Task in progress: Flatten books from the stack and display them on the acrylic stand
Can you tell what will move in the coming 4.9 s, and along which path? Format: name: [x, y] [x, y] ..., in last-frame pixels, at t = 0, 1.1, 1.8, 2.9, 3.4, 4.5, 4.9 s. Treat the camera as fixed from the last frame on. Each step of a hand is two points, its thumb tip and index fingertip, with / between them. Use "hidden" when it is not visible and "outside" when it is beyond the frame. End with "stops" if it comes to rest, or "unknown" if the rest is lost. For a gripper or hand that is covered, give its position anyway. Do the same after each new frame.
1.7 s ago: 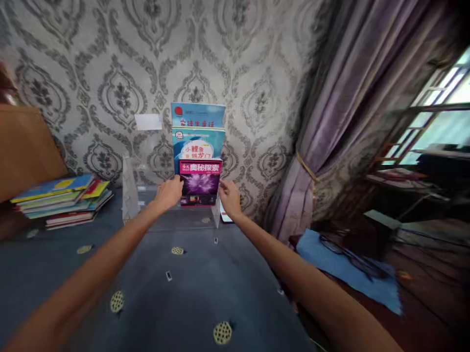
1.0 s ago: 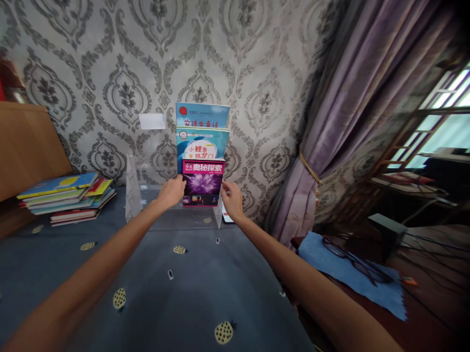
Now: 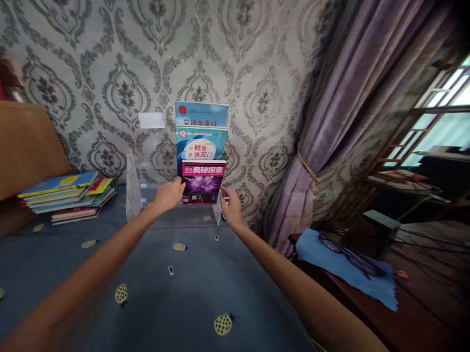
right hand: [222, 198]/[218, 188] [199, 223]/[192, 213] [217, 175]/[214, 173] [220, 177]/[216, 174] stops

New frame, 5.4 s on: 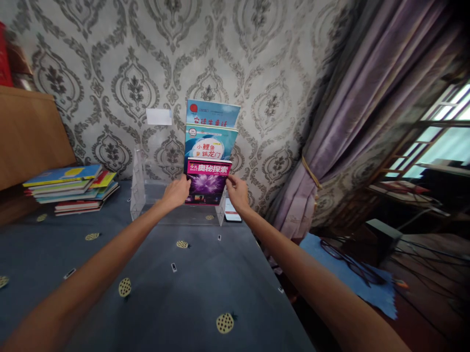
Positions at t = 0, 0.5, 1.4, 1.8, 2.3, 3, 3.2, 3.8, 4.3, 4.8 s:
blue book with yellow heart cover: [66, 175] [66, 175] [66, 175] [66, 173] [67, 174] [76, 234] [78, 243] [96, 262] [153, 279] [180, 276]
left hand: [189, 181]/[187, 181] [189, 181]/[186, 181] [91, 182]/[83, 179] [98, 177]/[89, 173] [90, 180]/[88, 178] [73, 265]/[81, 256] [68, 263]/[73, 260] [80, 242]/[81, 234] [149, 245]/[155, 234] [173, 240]/[176, 241]
right hand: [227, 180]/[220, 176] [226, 180]/[220, 176] [208, 238]/[208, 240] [207, 240]/[207, 242] [206, 241]/[205, 243] [206, 243]/[204, 243] [206, 243]/[204, 244] [206, 243]/[202, 244] [205, 248]/[199, 248] [176, 258]/[170, 246]

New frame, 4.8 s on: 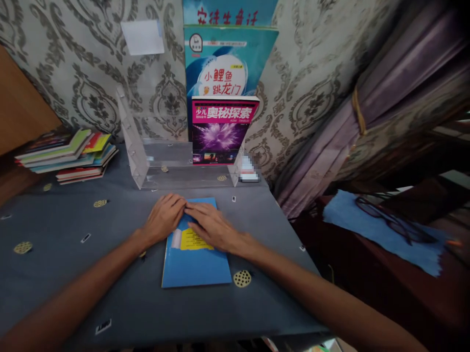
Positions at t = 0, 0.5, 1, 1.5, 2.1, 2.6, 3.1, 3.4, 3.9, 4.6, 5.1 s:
left hand: [184, 206]/[188, 206] [180, 207]/[186, 205] [169, 200]/[179, 192] [174, 204]/[185, 199] [203, 203]/[217, 200] [196, 240]/[209, 224] [167, 267]/[184, 239] [169, 256]/[182, 238] [207, 222]/[214, 213] [214, 275]/[229, 265] [210, 290]/[227, 281]
right hand: [189, 223]/[181, 212] [194, 224]/[191, 206] [210, 212]/[203, 203] [214, 205]/[206, 196] [221, 193]/[213, 188] [217, 200]/[209, 196] [210, 212]/[202, 205] [213, 213]/[203, 206] [223, 206]/[217, 190] [221, 209]/[217, 190] [211, 226]/[208, 204]

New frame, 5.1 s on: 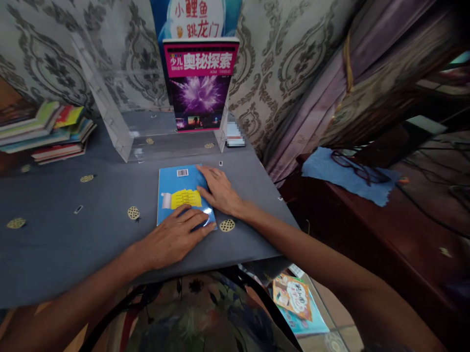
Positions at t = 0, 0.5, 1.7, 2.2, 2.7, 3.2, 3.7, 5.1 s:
blue book with yellow heart cover: [185, 199] [185, 199] [185, 199] [185, 199] [188, 205] [194, 229] [191, 236] [183, 195]
left hand: [199, 234]/[214, 227] [188, 246]/[205, 233] [150, 251]/[166, 232] [151, 249]/[168, 231] [153, 253]/[167, 238] [164, 285]/[176, 265] [147, 274]/[165, 248] [159, 180]/[155, 185]
right hand: [199, 187]/[195, 167] [204, 211]/[197, 193] [163, 185]/[151, 178] [162, 206]/[151, 199] [173, 251]/[163, 229] [209, 284]/[193, 250] [221, 269]/[205, 238] [198, 177]/[200, 174]

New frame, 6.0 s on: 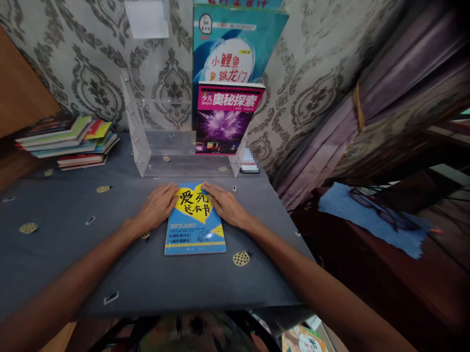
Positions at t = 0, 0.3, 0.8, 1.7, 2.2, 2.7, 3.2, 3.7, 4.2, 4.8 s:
left hand: [177, 196]/[180, 190] [176, 199]/[182, 192] [172, 222]/[181, 213] [178, 239]/[189, 225] [211, 200]/[215, 191] [215, 235]/[223, 228] [206, 263]/[223, 258] [160, 273]/[183, 258] stops
right hand: [209, 196]/[198, 186] [209, 197]/[197, 187] [209, 197]/[197, 188] [210, 191]/[202, 182] [223, 177]/[212, 174] [217, 177]/[209, 175] [214, 182]/[207, 177] [202, 197]/[195, 186] [165, 211]/[163, 196] [208, 200]/[200, 188]

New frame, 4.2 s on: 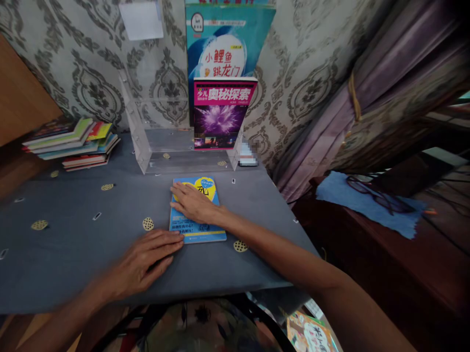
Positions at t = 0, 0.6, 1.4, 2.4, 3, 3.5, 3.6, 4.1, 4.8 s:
blue book with yellow heart cover: [197, 209] [197, 209] [197, 209] [197, 209] [197, 209] [197, 209] [197, 208] [175, 210] [176, 202]
left hand: [168, 257]/[187, 245] [167, 257]/[185, 246] [166, 261]/[179, 254] [183, 195]/[187, 189] [177, 189]/[180, 180] [178, 184]/[178, 179] [181, 187]/[182, 179] [201, 193]/[197, 182] [208, 207]/[202, 202]
right hand: [168, 205]/[165, 191] [209, 193]/[200, 181] [168, 293]/[166, 249] [205, 201]/[199, 189] [207, 196]/[201, 186] [211, 191]/[207, 180] [213, 187]/[209, 177] [222, 184]/[214, 180] [219, 184]/[211, 180]

